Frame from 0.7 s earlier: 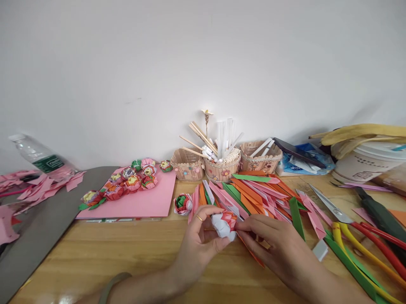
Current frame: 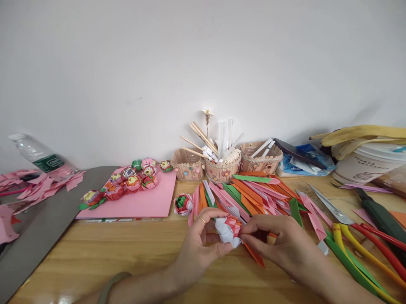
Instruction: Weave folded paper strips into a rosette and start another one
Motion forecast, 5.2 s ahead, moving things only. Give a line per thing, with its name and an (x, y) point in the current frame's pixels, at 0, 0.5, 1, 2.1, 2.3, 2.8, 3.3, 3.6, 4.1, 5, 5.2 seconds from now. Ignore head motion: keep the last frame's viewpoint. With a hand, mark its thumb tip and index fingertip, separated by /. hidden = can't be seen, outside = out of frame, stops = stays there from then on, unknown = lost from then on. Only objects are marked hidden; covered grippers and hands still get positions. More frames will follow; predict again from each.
right hand: (241, 232)/(240, 244) (241, 234)/(240, 243) (241, 236)/(241, 246) (243, 235)/(245, 254) (242, 235)/(241, 247) (246, 234)/(235, 241) (241, 237)/(242, 248) (237, 244)/(245, 254) (241, 234)/(238, 246) (241, 237)/(236, 247) (236, 240)/(242, 251)

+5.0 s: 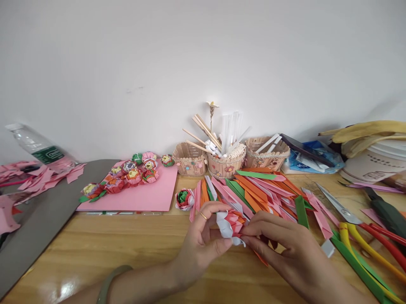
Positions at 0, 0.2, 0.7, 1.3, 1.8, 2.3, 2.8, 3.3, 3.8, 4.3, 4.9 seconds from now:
left hand: (235, 243)/(231, 211) (236, 248)/(234, 215) (235, 241)/(230, 210) (236, 247)/(234, 216) (235, 241)/(231, 212) (234, 238)/(228, 209) (235, 240)/(230, 211) (236, 239)/(226, 210) (231, 233)/(223, 208) (232, 238)/(225, 209) (230, 239)/(232, 211)
right hand: (245, 235)/(240, 245) (240, 237)/(246, 249) (248, 234)/(237, 237) (241, 239)/(248, 249) (246, 234)/(239, 240) (248, 232)/(244, 233) (252, 237)/(246, 235) (259, 249)/(245, 244) (258, 241)/(238, 233) (270, 232)/(249, 235) (249, 231)/(241, 235)

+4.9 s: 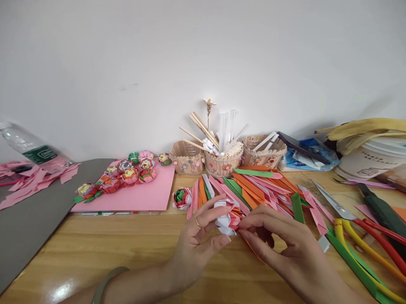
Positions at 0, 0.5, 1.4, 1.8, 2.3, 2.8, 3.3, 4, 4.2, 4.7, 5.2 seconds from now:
left hand: (227, 237)/(229, 210) (227, 236)/(229, 209) (232, 240)/(233, 212) (230, 241)/(232, 213) (232, 243)/(233, 214) (232, 243)/(233, 214) (230, 242)/(232, 214) (230, 241)/(233, 214) (230, 245)/(233, 215) stops
right hand: (245, 229)/(238, 233) (243, 233)/(235, 235) (248, 232)/(236, 236) (244, 230)/(238, 241) (238, 234)/(237, 244) (244, 232)/(239, 241) (247, 230)/(238, 239) (248, 235)/(239, 234) (247, 234)/(238, 241) (244, 238)/(239, 249) (242, 234)/(242, 247)

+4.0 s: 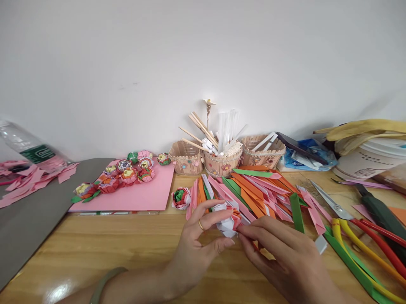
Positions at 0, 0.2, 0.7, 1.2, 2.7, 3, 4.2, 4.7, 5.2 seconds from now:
left hand: (229, 241)/(231, 214) (229, 245)/(232, 215) (231, 248)/(231, 216) (231, 245)/(234, 216) (229, 243)/(230, 214) (230, 246)/(234, 216) (231, 244)/(234, 216) (228, 238)/(230, 215) (224, 229)/(223, 207)
right hand: (246, 235)/(237, 234) (246, 233)/(237, 241) (243, 238)/(238, 249) (241, 233)/(240, 247) (244, 234)/(232, 239) (242, 234)/(240, 249) (241, 233)/(240, 246) (246, 232)/(236, 237) (253, 236)/(235, 226)

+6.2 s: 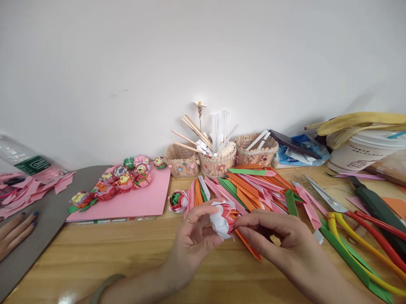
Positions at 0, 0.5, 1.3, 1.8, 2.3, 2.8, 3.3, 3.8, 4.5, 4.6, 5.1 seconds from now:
white, pink and orange paper rosette: (225, 220) (225, 222) (224, 220) (223, 224) (225, 228) (227, 228) (229, 232) (227, 223) (226, 223) (224, 220) (228, 226)
left hand: (221, 238)/(217, 212) (221, 241)/(223, 222) (222, 241)/(225, 225) (220, 245)/(221, 228) (222, 248)/(223, 230) (222, 247)/(226, 232) (225, 252)/(229, 236) (223, 234)/(224, 204) (224, 234)/(222, 207) (223, 231)/(220, 207) (228, 240)/(226, 209)
right hand: (238, 224)/(231, 233) (235, 231)/(235, 243) (241, 229)/(231, 234) (236, 232)/(230, 250) (232, 233)/(235, 251) (237, 237)/(239, 251) (236, 243)/(239, 253) (235, 231)/(234, 245) (233, 230)/(231, 241) (234, 227)/(229, 236) (235, 235)/(241, 245)

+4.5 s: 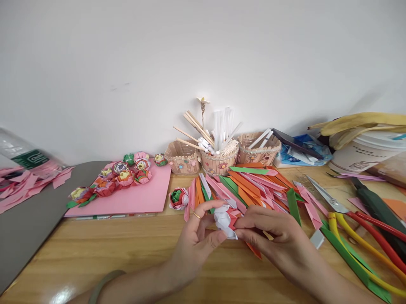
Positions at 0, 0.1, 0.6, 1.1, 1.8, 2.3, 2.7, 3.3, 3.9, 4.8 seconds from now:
white, pink and orange paper rosette: (228, 221) (226, 218) (230, 225) (223, 216) (219, 215) (222, 223) stops
left hand: (226, 232)/(224, 205) (225, 229)/(222, 205) (231, 238)/(228, 207) (227, 231)/(220, 204) (226, 233)/(214, 202) (230, 245)/(219, 214) (231, 246)/(220, 214) (232, 249)/(220, 215) (230, 243)/(227, 214) (230, 243)/(229, 206)
right hand: (235, 229)/(233, 239) (236, 226)/(231, 234) (236, 233)/(243, 244) (241, 224)/(233, 227) (248, 231)/(230, 227) (236, 231)/(231, 240) (239, 229)/(234, 240) (237, 228)/(233, 238) (234, 235)/(233, 241) (232, 237)/(230, 242)

